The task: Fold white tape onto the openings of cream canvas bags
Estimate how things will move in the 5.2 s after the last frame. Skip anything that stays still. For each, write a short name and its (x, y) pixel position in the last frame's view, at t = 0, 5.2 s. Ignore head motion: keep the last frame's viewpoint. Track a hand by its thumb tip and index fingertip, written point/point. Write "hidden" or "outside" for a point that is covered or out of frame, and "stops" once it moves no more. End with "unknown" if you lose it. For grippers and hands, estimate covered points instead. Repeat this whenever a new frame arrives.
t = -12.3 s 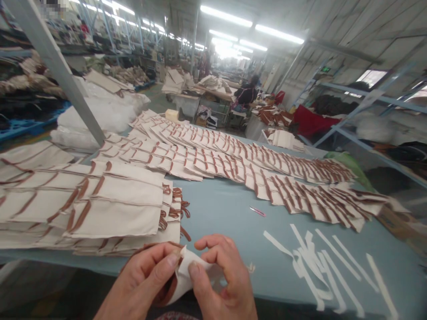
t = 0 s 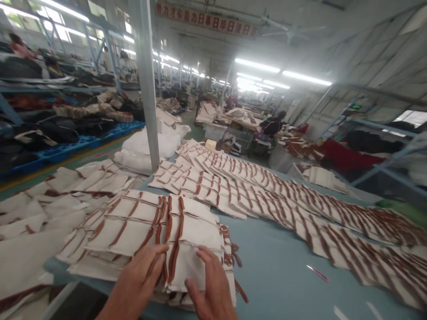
cream canvas bag with brown trim: (193, 244) (223, 264)
left hand: (160, 254)/(166, 251) outside
right hand: (193, 274)/(198, 251) outside

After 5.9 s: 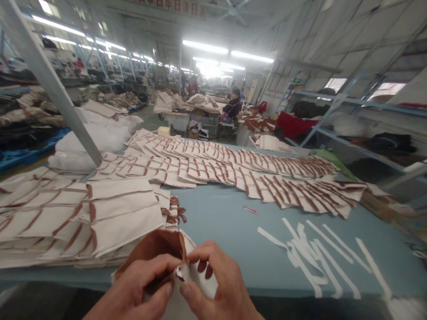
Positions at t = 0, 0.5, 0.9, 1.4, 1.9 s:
cream canvas bag with brown trim: (170, 276) (176, 268) (166, 271) (179, 281) (167, 283)
left hand: (174, 285)/(182, 285) (177, 281)/(175, 291) (177, 268)/(171, 288) (168, 253)/(164, 275) (182, 269)/(169, 273)
right hand: (183, 283)/(186, 269) (184, 268)/(189, 274) (178, 264)/(183, 274) (172, 261)/(173, 254) (169, 266)/(174, 275)

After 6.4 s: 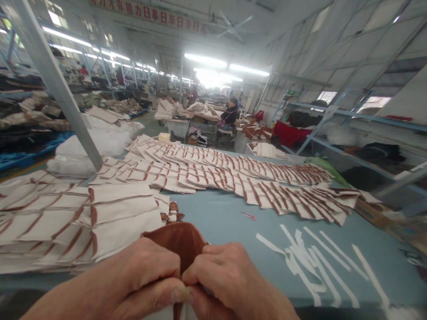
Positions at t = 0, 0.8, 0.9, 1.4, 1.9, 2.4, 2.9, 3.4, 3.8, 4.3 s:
cream canvas bag with brown trim: (175, 271) (180, 271) (180, 271) (189, 280) (198, 275) (202, 269) (180, 274) (189, 280) (187, 282) (183, 292)
left hand: (184, 286)/(153, 307) (182, 306)/(147, 313) (186, 305)/(149, 306) (189, 270)/(163, 285) (191, 265)/(163, 283) (187, 275)/(169, 293) (196, 255)/(165, 261) (178, 266)/(170, 274) (170, 273)/(170, 275) (175, 283)/(170, 289)
right hand: (180, 282)/(189, 306) (193, 297)/(196, 313) (202, 296)/(201, 312) (198, 279)/(198, 292) (212, 271)/(211, 286) (219, 265)/(209, 280) (205, 279)/(212, 297) (213, 244)/(219, 266) (206, 243)/(209, 262) (176, 281)/(194, 285)

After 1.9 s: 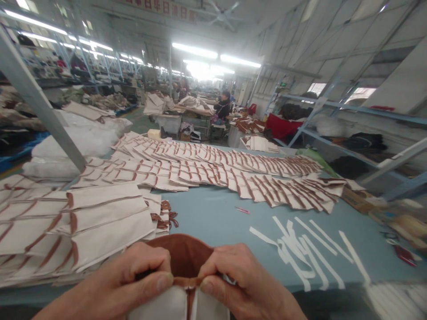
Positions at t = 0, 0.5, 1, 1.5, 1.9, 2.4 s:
cream canvas bag with brown trim: (180, 284) (185, 277) (157, 289) (172, 289) (171, 291) (164, 304)
left hand: (171, 275)/(142, 296) (169, 284)/(150, 305) (171, 269)/(143, 273) (157, 278)/(150, 285) (150, 284)/(152, 285) (156, 294)/(151, 300)
right hand: (193, 282)/(193, 296) (200, 274)/(192, 290) (182, 295)/(195, 307) (198, 248)/(206, 269) (193, 245)/(197, 265) (153, 296)/(175, 296)

